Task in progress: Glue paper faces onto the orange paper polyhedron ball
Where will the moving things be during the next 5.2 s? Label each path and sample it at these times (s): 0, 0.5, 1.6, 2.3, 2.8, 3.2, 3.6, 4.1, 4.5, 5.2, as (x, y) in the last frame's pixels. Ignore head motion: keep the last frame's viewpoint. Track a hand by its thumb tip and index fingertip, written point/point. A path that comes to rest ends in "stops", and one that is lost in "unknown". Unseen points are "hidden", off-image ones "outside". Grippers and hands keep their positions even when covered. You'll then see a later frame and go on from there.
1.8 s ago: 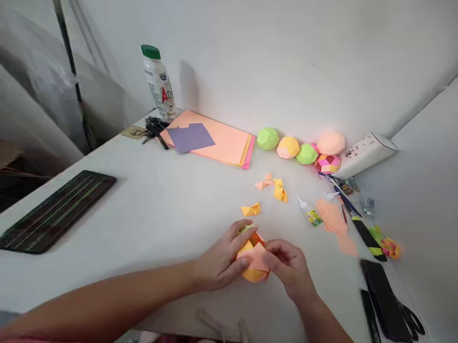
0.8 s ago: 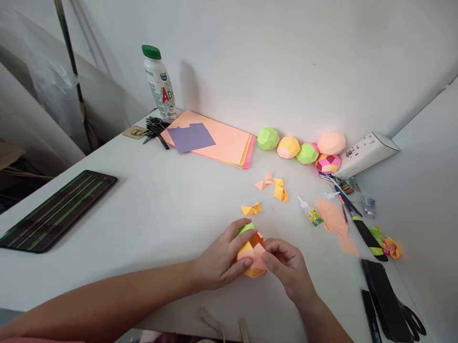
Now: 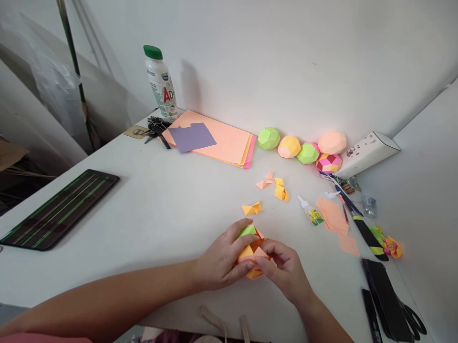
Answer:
orange paper polyhedron ball: (252, 252) (252, 253) (255, 251) (255, 248) stops
left hand: (253, 262)/(259, 240) (253, 262)/(260, 240) (257, 291)/(256, 224) (252, 270)/(256, 221) (252, 266)/(258, 222) stops
right hand: (257, 256)/(260, 267) (258, 258)/(261, 268) (261, 255)/(268, 265) (263, 253)/(264, 263) (261, 254)/(262, 259) (258, 262)/(253, 249) (260, 256)/(259, 257) (262, 253)/(263, 258) (263, 253)/(265, 259) (262, 252)/(271, 261)

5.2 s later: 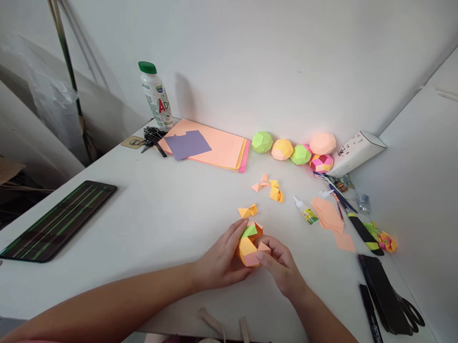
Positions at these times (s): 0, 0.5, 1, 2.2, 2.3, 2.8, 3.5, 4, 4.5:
orange paper polyhedron ball: (253, 245) (252, 244) (252, 244) (255, 254) (255, 251) (253, 240) stops
folded orange paper face: (253, 210) (253, 210) (253, 210) (262, 217) (263, 218) (263, 234) (263, 281) (255, 279) (254, 271)
left hand: (249, 267)/(252, 222) (248, 267)/(252, 221) (250, 265)/(252, 221) (246, 273)/(257, 231) (242, 268)/(256, 228) (230, 249)/(248, 215) (249, 292)/(252, 274) (242, 280)/(246, 282) (241, 276)/(244, 280)
right hand: (258, 251)/(266, 260) (256, 250)/(264, 259) (260, 251)/(256, 241) (265, 220)/(257, 211) (266, 219)/(258, 213) (267, 219)/(261, 217) (264, 276)/(266, 273) (258, 287)/(251, 254) (260, 271)/(260, 271)

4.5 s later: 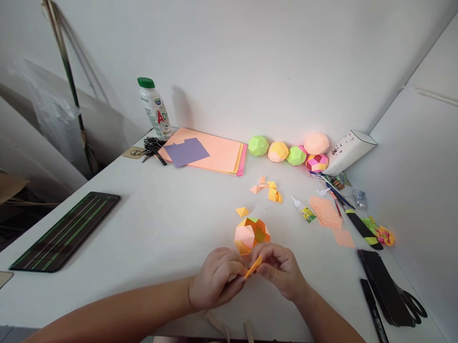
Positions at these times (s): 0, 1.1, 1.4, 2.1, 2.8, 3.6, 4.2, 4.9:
orange paper polyhedron ball: (252, 236) (254, 251) (254, 257) (254, 262) (254, 265) (253, 268) (251, 270) (250, 272)
folded orange paper face: (253, 267) (262, 243) (262, 250) (264, 251) (261, 261) (260, 266) (255, 265) (260, 261)
left hand: (242, 274)/(245, 278) (252, 270)/(249, 223) (252, 271)/(255, 229) (252, 277)/(259, 236) (252, 284)/(263, 242) (252, 282)/(263, 240) (250, 278)/(264, 243) (250, 284)/(261, 241)
right hand: (260, 268)/(260, 269) (265, 237)/(261, 240) (265, 243)/(261, 246) (267, 244)/(263, 246) (265, 255)/(259, 255) (263, 259)/(259, 263) (258, 263)/(255, 262) (253, 265)/(252, 267)

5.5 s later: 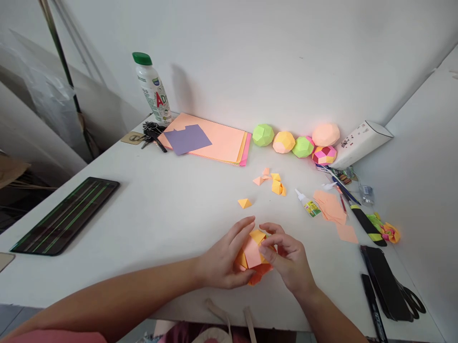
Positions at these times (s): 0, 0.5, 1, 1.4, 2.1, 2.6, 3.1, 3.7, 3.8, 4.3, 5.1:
orange paper polyhedron ball: (255, 255) (251, 249) (253, 232) (253, 231) (259, 248) (251, 230) (251, 230) (251, 233) stops
small glue bottle with yellow label: (309, 205) (309, 205) (309, 205) (309, 205) (309, 205) (313, 205) (294, 245) (288, 254) (290, 255) (289, 263) (290, 265)
folded orange paper face: (263, 249) (263, 251) (257, 243) (252, 248) (247, 261) (242, 237) (244, 243) (243, 250) (244, 250) (246, 254) (246, 256)
left hand: (253, 269)/(257, 226) (242, 251)/(255, 229) (258, 249)/(258, 251) (253, 238)/(246, 245) (252, 258)/(254, 263) (249, 233)/(255, 235) (251, 239)/(258, 243) (251, 246)/(258, 244) (251, 246)/(258, 244) (252, 251)/(258, 247) (253, 253)/(257, 249)
right hand: (262, 246)/(262, 249) (263, 244)/(262, 241) (266, 243)/(263, 244) (265, 244)/(257, 244) (306, 214)/(303, 207) (309, 206)/(313, 199) (298, 258)/(300, 240) (295, 277)/(295, 245) (295, 278)/(296, 245) (292, 296)/(296, 252) (289, 297)/(298, 255)

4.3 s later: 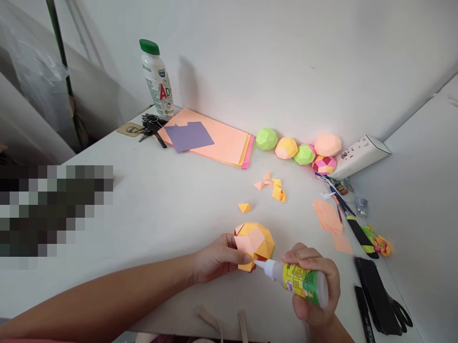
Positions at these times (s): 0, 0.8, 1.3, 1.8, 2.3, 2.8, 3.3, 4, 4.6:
small glue bottle with yellow label: (297, 279) (298, 282) (299, 283) (299, 266) (302, 248) (298, 256) (303, 255) (303, 256) (302, 260)
right hand: (299, 315)/(302, 267) (295, 316)/(305, 270) (296, 314)/(304, 270) (305, 284)/(298, 253) (311, 249)/(298, 233) (302, 252)/(290, 238) (305, 250)/(294, 236) (304, 250)/(293, 236) (301, 254)/(288, 239)

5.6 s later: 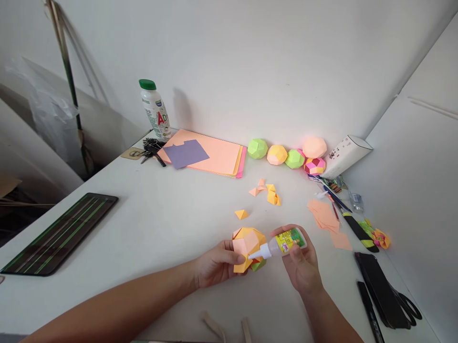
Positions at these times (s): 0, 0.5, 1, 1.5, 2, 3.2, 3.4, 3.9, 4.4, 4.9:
orange paper polyhedron ball: (249, 249) (248, 248) (247, 244) (244, 235) (244, 234) (244, 228) (242, 226) (242, 227) (243, 230) (243, 232)
small glue bottle with yellow label: (283, 244) (286, 242) (305, 215) stops
folded orange paper face: (241, 266) (242, 265) (240, 256) (238, 247) (239, 247) (240, 241) (239, 239) (240, 242) (242, 247) (242, 248)
folded peach paper face: (254, 191) (254, 191) (254, 191) (254, 191) (261, 195) (258, 242) (253, 242) (251, 243) (255, 246) (255, 247)
left hand: (246, 261)/(256, 257) (245, 260)/(254, 257) (242, 252)/(249, 254) (242, 242)/(251, 239) (242, 241)/(252, 238) (241, 236)/(248, 234) (241, 235)/(249, 232) (243, 236)/(251, 236) (244, 242)/(250, 244) (244, 243)/(248, 245)
right hand: (293, 243)/(285, 232) (301, 239)/(287, 231) (297, 216)/(306, 222) (257, 196)/(254, 189) (270, 206)/(262, 206) (259, 248)/(261, 254) (256, 249)/(258, 257) (254, 250)/(252, 253) (258, 243)/(259, 256) (258, 243)/(261, 256)

